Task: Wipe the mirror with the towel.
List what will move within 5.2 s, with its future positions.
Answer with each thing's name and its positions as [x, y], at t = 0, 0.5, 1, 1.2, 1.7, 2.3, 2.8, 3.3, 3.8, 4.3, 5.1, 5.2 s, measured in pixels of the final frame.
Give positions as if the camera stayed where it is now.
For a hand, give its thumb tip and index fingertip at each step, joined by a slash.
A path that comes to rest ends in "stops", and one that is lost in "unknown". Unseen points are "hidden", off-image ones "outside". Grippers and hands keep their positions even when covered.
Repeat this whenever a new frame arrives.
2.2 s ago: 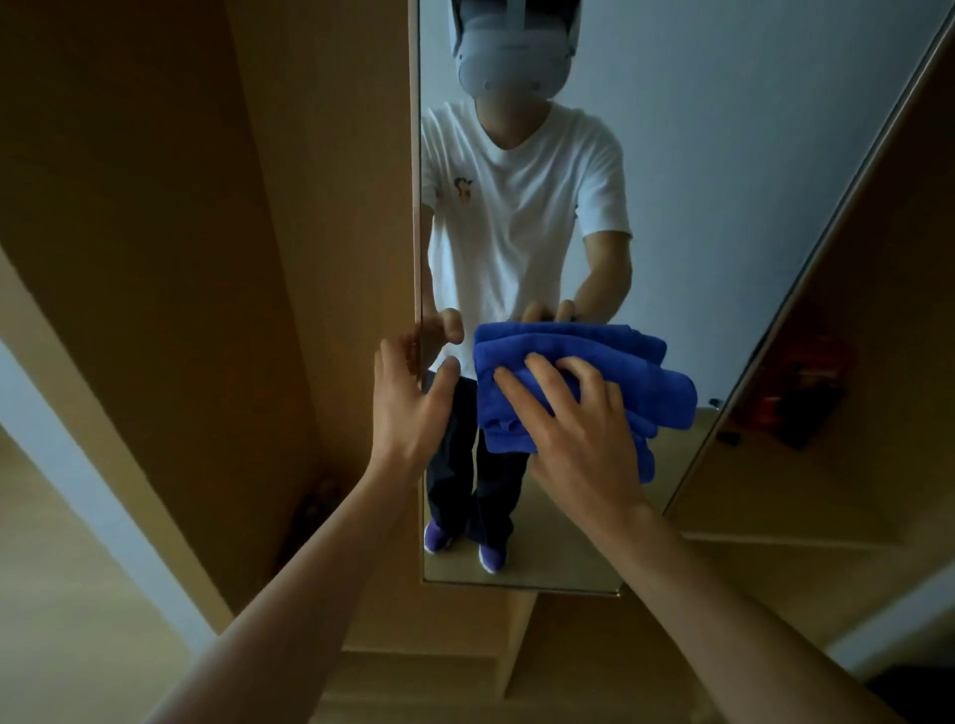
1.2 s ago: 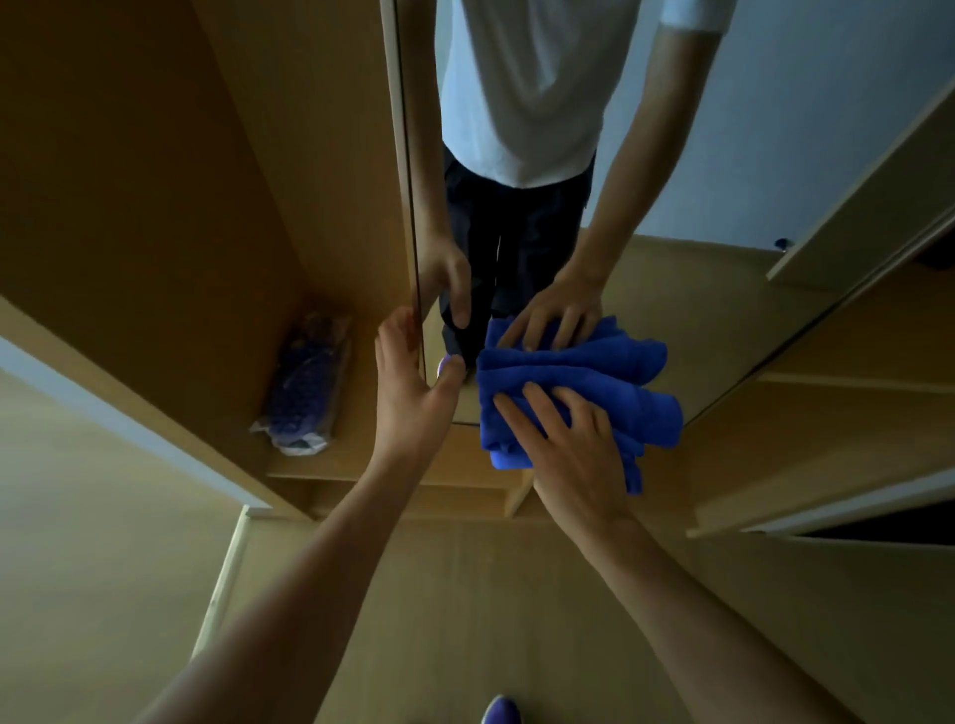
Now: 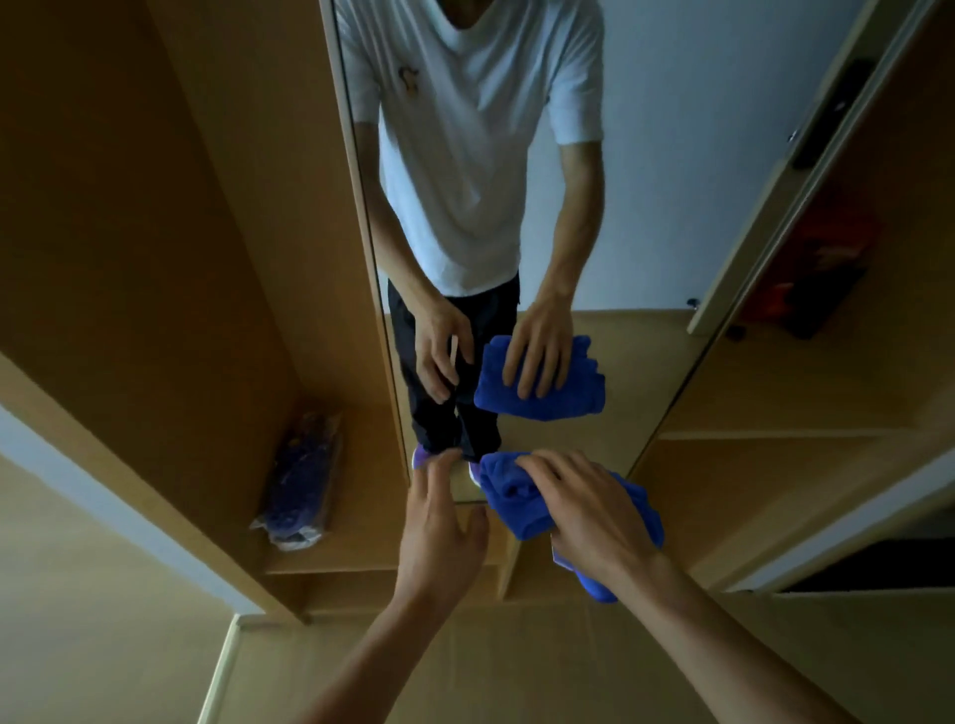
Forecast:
blue towel: [567, 505] [759, 265] outside hidden hidden hidden outside outside [744, 158] [678, 331] [594, 493] [589, 503]
left hand: [477, 511]/[464, 449] [661, 278]/[692, 153] outside unknown
right hand: [556, 514]/[517, 462] [713, 291]/[688, 202] outside unknown

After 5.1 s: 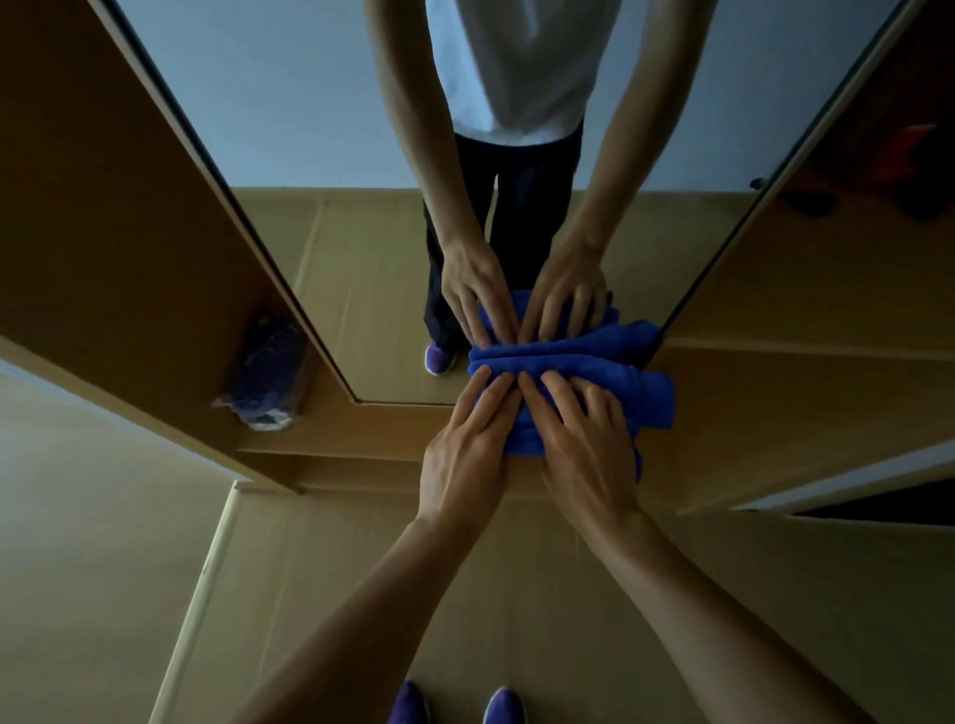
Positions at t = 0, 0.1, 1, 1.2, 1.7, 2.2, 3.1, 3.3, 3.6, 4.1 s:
blue towel: [569, 406] [563, 416] [615, 432] [723, 352] hidden hidden hidden hidden hidden hidden
left hand: [506, 438]/[515, 386] [504, 445]/[515, 395] [548, 451]/[571, 393] [605, 395]/[651, 299] unknown
right hand: [546, 431]/[535, 377] [541, 442]/[532, 389] [594, 457]/[579, 395] [689, 398]/[670, 295] unknown

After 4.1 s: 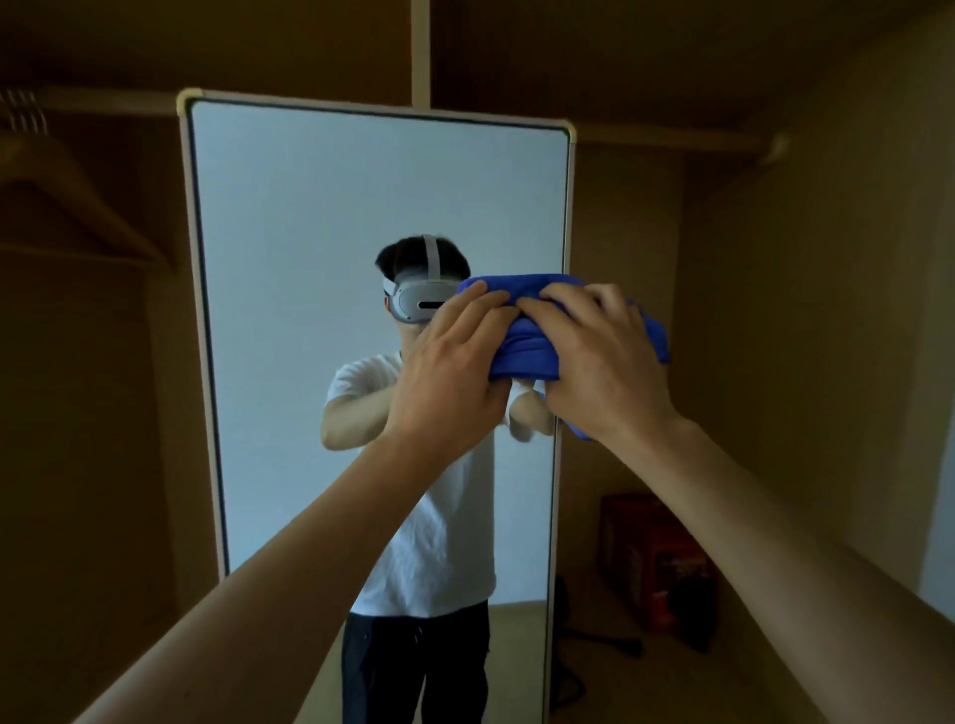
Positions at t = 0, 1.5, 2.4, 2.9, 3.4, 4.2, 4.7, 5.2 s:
blue towel: [560, 331] outside outside outside outside [464, 520] [446, 339] [481, 200]
left hand: [506, 363]/[511, 316] outside outside outside outside [410, 516]/[402, 451] [380, 315]/[373, 246] [423, 184]/[392, 77]
right hand: [544, 370]/[529, 304] outside outside outside outside [478, 536]/[449, 462] [461, 350]/[451, 274] [486, 200]/[470, 141]

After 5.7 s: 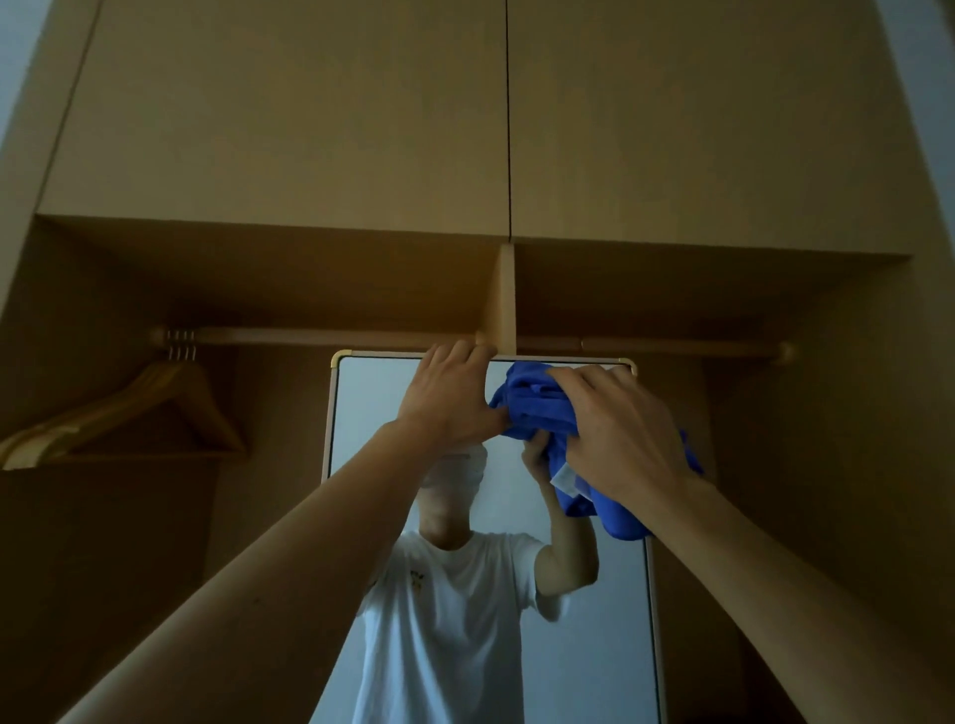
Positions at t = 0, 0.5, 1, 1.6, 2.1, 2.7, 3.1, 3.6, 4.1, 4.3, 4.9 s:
blue towel: [585, 427] [610, 420] [657, 373] [590, 360] [639, 362] [545, 366] [565, 372] [448, 365] [396, 365] [379, 365] [373, 375]
left hand: [518, 413]/[493, 352] [528, 398]/[500, 325] [509, 372]/[486, 323] [500, 371]/[488, 327] [425, 365]/[415, 323] [407, 372]/[393, 322] [401, 368]/[389, 319] [368, 392]/[325, 327] [355, 417]/[340, 357] [349, 432]/[324, 355] [321, 480]/[328, 443]
right hand: [565, 428]/[552, 379] [590, 415]/[571, 358] [637, 341]/[615, 286] [554, 330]/[546, 309] [616, 330]/[610, 306] [517, 333]/[506, 308] [540, 338]/[531, 315] [423, 335]/[409, 312] [368, 329]/[357, 314] [351, 333]/[331, 313] [335, 354]/[308, 333]

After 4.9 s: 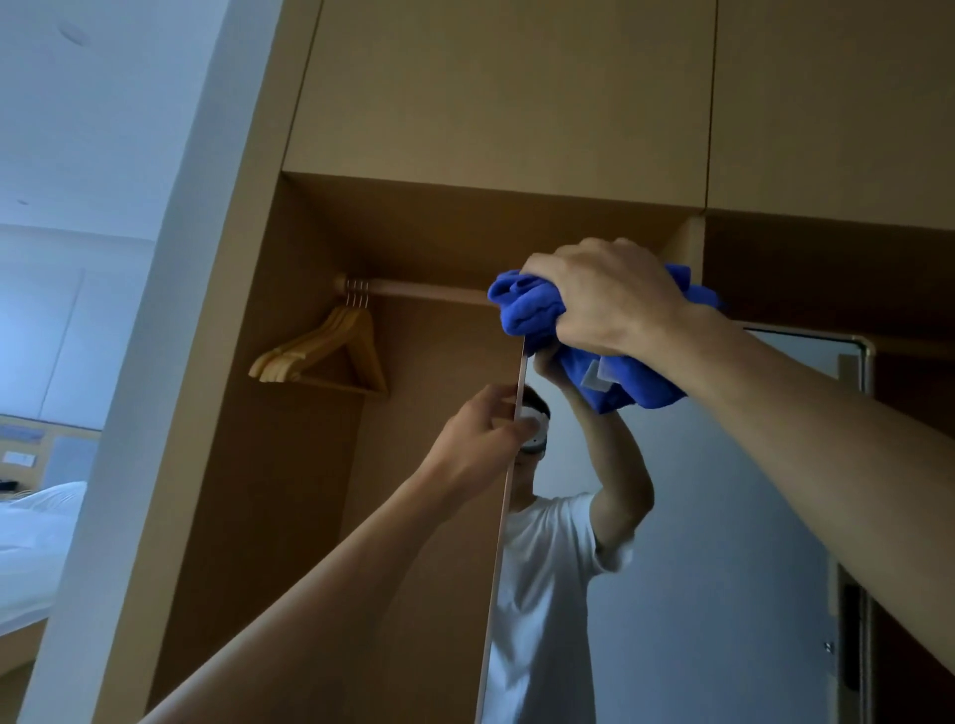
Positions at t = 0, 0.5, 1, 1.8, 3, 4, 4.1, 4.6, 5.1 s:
blue towel: [594, 331] [570, 397] [576, 362] [562, 466] [543, 603] [536, 639] [541, 622] outside outside
left hand: [535, 421]/[531, 390] [534, 500]/[531, 506] [522, 551]/[516, 523] [516, 628]/[509, 591] outside outside outside outside outside
right hand: [560, 308]/[536, 287] [525, 437]/[502, 425] [523, 392]/[506, 382] [516, 499]/[498, 490] [491, 660]/[472, 641] [493, 679]/[477, 666] [502, 663]/[484, 648] outside outside

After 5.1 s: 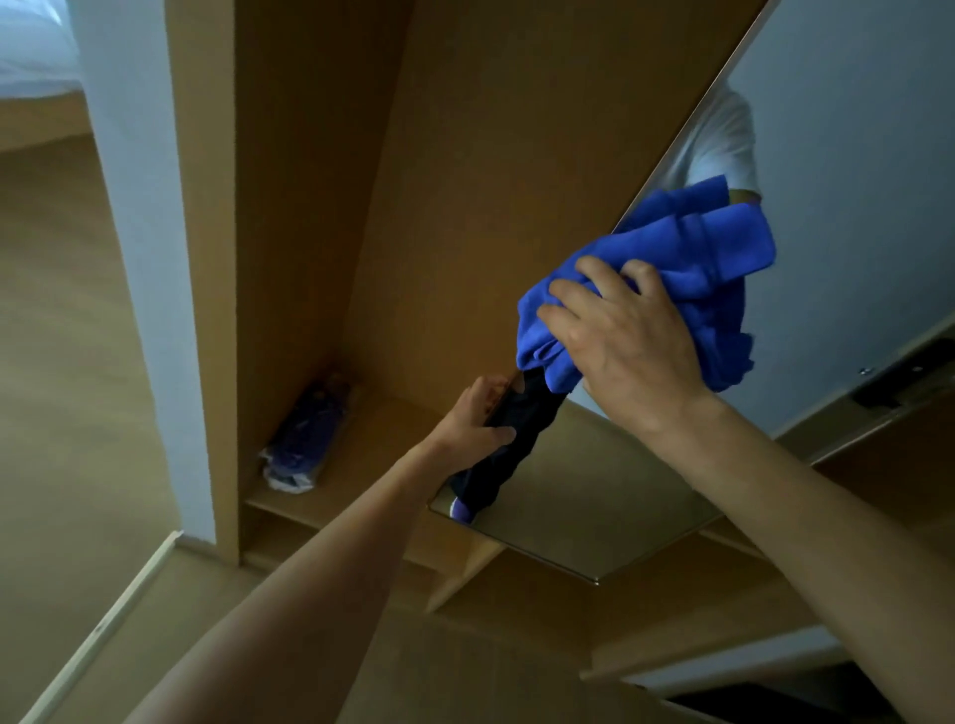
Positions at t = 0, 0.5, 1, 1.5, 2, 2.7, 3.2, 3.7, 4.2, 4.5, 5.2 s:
blue towel: [642, 299] [591, 352] [531, 430] [543, 422] [498, 469] [477, 500] [483, 502] [470, 568] [434, 599] [422, 590] [461, 577]
left hand: [512, 437]/[511, 391] [473, 469]/[476, 425] [447, 494]/[453, 457] [438, 522]/[442, 475] [430, 514]/[435, 480] [421, 495]/[432, 498] [416, 464]/[443, 478] [423, 484]/[447, 488] [433, 564]/[426, 574] [439, 565]/[425, 568] [471, 540]/[465, 535]
right hand: [585, 332]/[562, 317] [539, 390]/[525, 366] [489, 477]/[483, 433] [497, 456]/[491, 427] [464, 494]/[455, 466] [436, 525]/[430, 494] [436, 528]/[430, 492] [453, 579]/[442, 548] [454, 562]/[446, 572] [449, 550]/[431, 565] [478, 545]/[452, 539]

